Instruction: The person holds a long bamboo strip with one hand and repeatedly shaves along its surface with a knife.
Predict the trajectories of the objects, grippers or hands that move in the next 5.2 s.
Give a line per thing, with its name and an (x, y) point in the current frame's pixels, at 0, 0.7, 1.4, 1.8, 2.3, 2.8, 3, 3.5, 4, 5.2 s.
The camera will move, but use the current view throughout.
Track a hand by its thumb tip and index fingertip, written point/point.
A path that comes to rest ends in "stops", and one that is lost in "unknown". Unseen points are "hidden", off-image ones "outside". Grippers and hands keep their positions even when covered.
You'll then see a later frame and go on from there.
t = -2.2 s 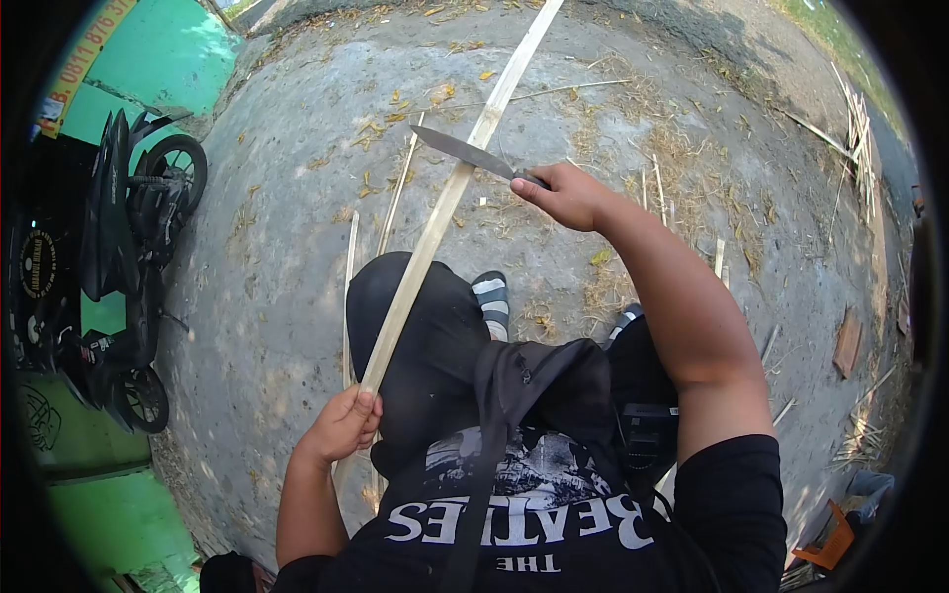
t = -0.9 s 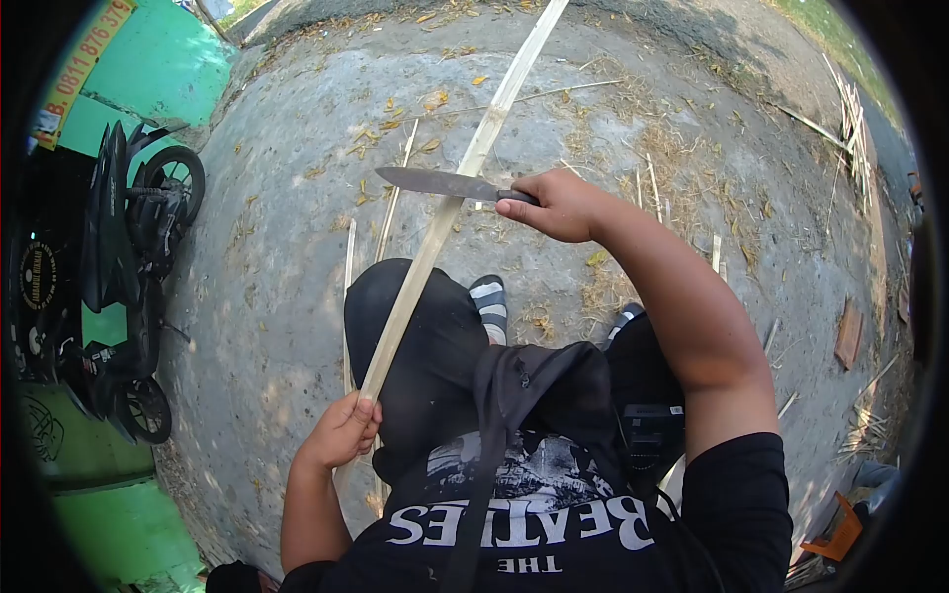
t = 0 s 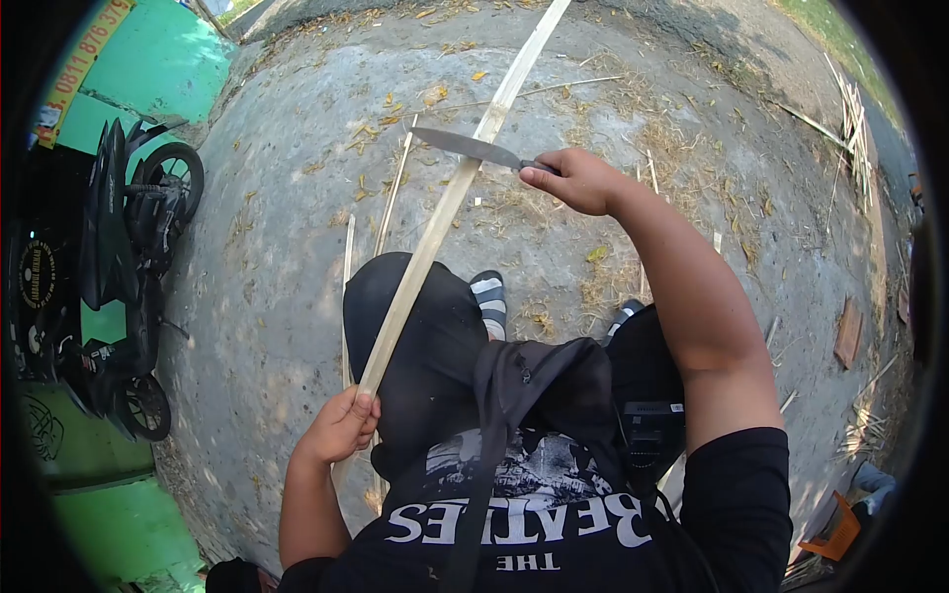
knife with dark handle: (485, 151) (508, 115) (458, 190) (476, 159) (468, 187) (444, 215) (460, 206) (432, 226) (474, 171) (464, 187)
left hand: (365, 392)/(374, 414) (362, 393)/(372, 417) (376, 383)/(371, 397) (373, 377)/(363, 382) (367, 377)/(357, 380) (371, 376)/(364, 382) stops
right hand: (520, 175)/(545, 189) (535, 152)/(553, 168) (498, 209)/(516, 204) (507, 182)/(529, 192) (499, 206)/(526, 214) (480, 232)/(503, 231) (491, 221)/(513, 222) (469, 241)/(496, 238) (499, 193)/(525, 201) (490, 213)/(515, 220)

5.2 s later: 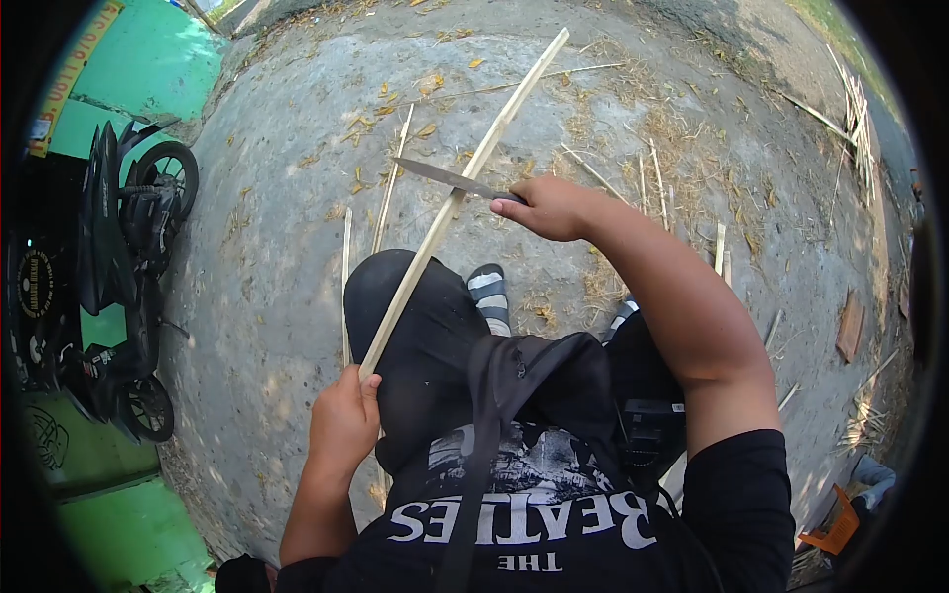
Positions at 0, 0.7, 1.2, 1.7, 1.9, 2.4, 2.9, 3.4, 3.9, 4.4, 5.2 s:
long pale bamboo strip: (432, 237) (434, 236) (438, 238) (446, 240) (443, 238) (441, 235) (445, 231) (448, 230) (452, 233) (440, 231) (443, 237)
knife with dark handle: (463, 182) (446, 215) (449, 209) (492, 162) (446, 214) (476, 177) (460, 188) (464, 183) (487, 171) (469, 174) (448, 214)
right hand: (491, 210)/(517, 215) (479, 234)/(510, 228) (487, 227)/(517, 221) (513, 185)/(540, 196) (486, 224)/(515, 226) (505, 194)/(531, 203) (493, 207)/(521, 210) (503, 198)/(531, 202) (519, 191)/(547, 199) (500, 208)/(527, 208) (495, 221)/(527, 219)

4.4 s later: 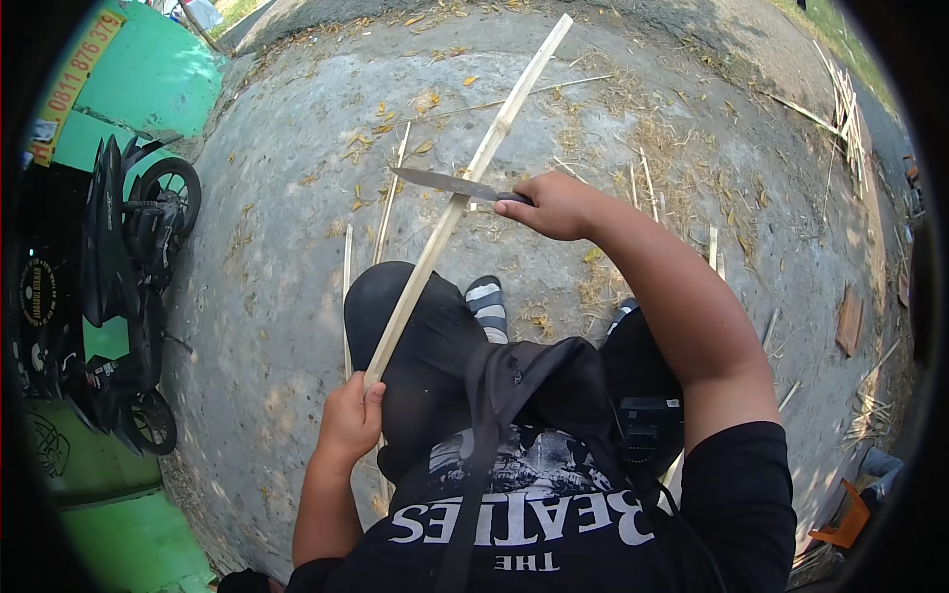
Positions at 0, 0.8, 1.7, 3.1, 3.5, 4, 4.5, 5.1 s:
long pale bamboo strip: (436, 242) (439, 247) (440, 237) (433, 238) (444, 243) (442, 240) (435, 230) (432, 218)
knife with dark handle: (463, 187) (443, 224) (489, 155) (480, 168) (481, 173) (545, 118) (517, 108) (533, 90)
right hand: (491, 217)/(519, 217) (487, 229)/(518, 228) (514, 181)/(535, 195) (509, 199)/(538, 202) (513, 185)/(543, 190) (556, 144)/(576, 158) (541, 150)/(555, 153) (550, 134)/(562, 141)

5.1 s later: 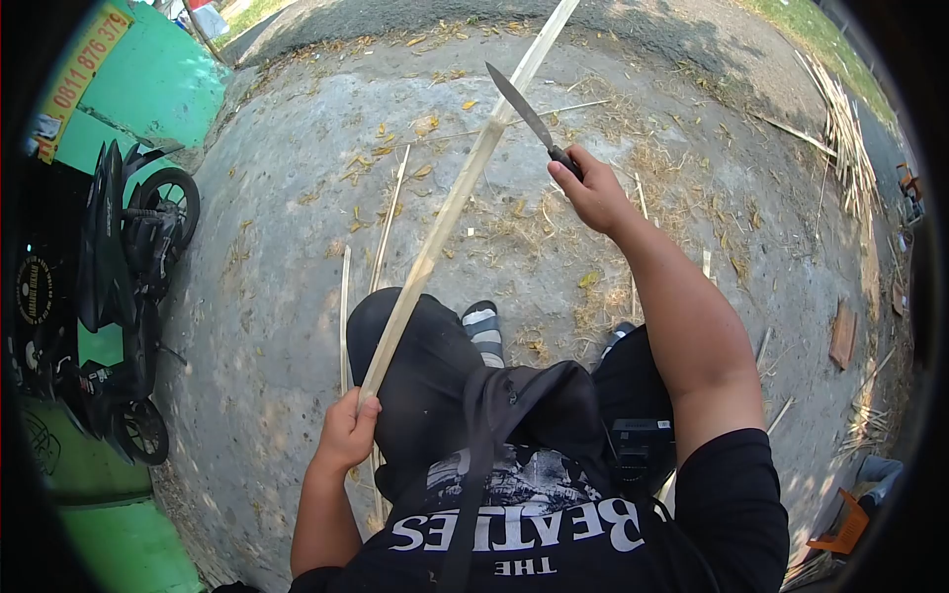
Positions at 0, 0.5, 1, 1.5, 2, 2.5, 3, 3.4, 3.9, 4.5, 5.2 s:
long pale bamboo strip: (433, 246) (431, 244) (442, 249) (422, 237) (314, 173) (362, 196) (448, 266) (457, 280) (442, 269) (453, 257) (431, 257)
knife with dark handle: (534, 122) (521, 124) (523, 121) (554, 105) (528, 126) (557, 93) (546, 96) (607, 84) (569, 85) (428, 259) (424, 276)
left hand: (373, 399)/(374, 411) (372, 398)/(374, 410) (373, 401)/(375, 412) (361, 365)/(365, 366) (305, 201)/(338, 205) (347, 218)/(382, 225) (428, 335)/(430, 326) (408, 427)/(392, 407) (392, 424)/(390, 430) (394, 391)/(396, 404) (396, 387)/(395, 401)
right hand: (550, 166)/(560, 172) (544, 171)/(556, 173) (546, 170)/(558, 172) (559, 153)/(570, 158) (543, 169)/(557, 171) (541, 151)/(544, 160) (499, 178)/(518, 175) (535, 147)/(563, 145) (538, 139)/(546, 155) (472, 274)/(500, 268) (464, 292)/(493, 277)

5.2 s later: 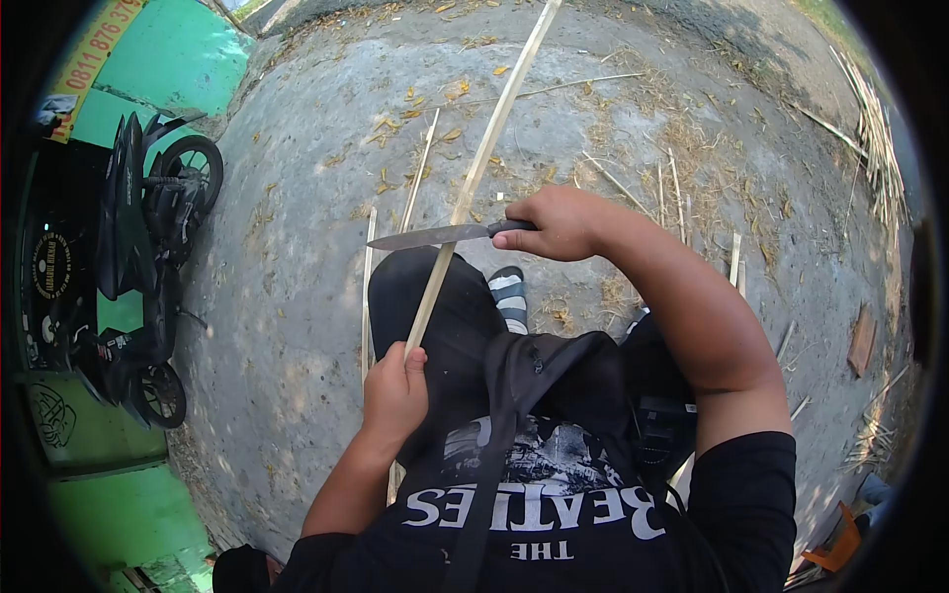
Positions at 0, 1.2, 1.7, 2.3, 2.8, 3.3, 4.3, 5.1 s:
long pale bamboo strip: (460, 215) (472, 217) stops
knife with dark handle: (452, 233) (457, 232) (447, 248) (482, 203) (471, 215) (470, 214) (481, 193) (456, 240)
right hand: (494, 251)/(523, 239) (502, 247)/(532, 237) (492, 261)/(522, 250) (520, 221)/(549, 219) (515, 233)/(542, 225) (510, 232)/(540, 226) (521, 218)/(548, 217) (497, 255)/(533, 248)

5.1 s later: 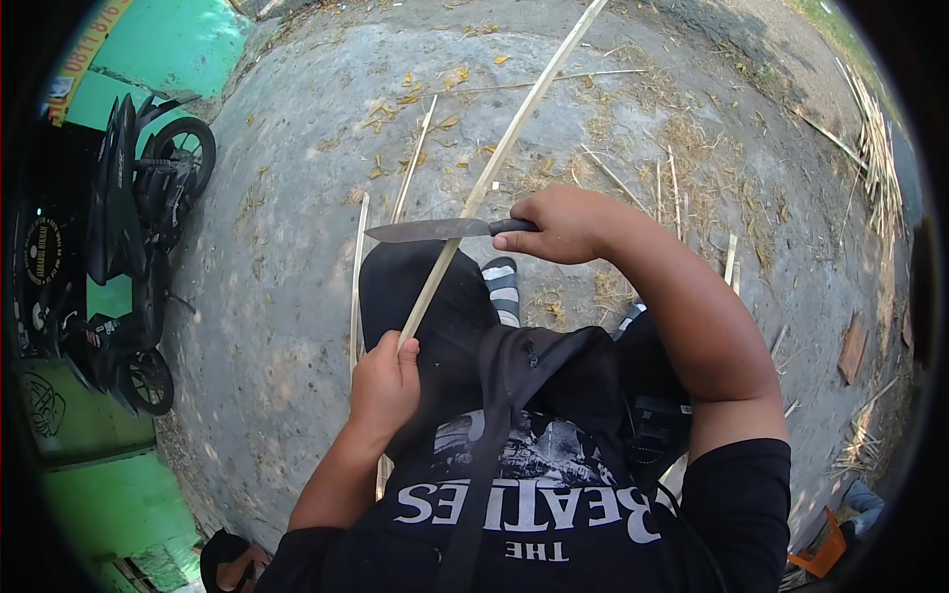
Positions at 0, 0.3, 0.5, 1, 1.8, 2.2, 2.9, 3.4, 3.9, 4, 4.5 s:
long pale bamboo strip: (472, 206) (472, 202) (473, 200) (480, 208) (466, 200) (480, 203) (475, 198) (482, 196) (485, 188) stops
knife with dark handle: (452, 228) (447, 237) (453, 219) (442, 248) (454, 221) (457, 218) (498, 164) (536, 89) (604, 65) stops
right hand: (495, 245)/(531, 240) (491, 249)/(523, 238) (493, 246)/(526, 238) (489, 260)/(523, 248) (495, 244)/(527, 235) (502, 231)/(534, 229) (528, 194)/(559, 199) (552, 164)/(536, 161) (591, 121)/(585, 119) stops

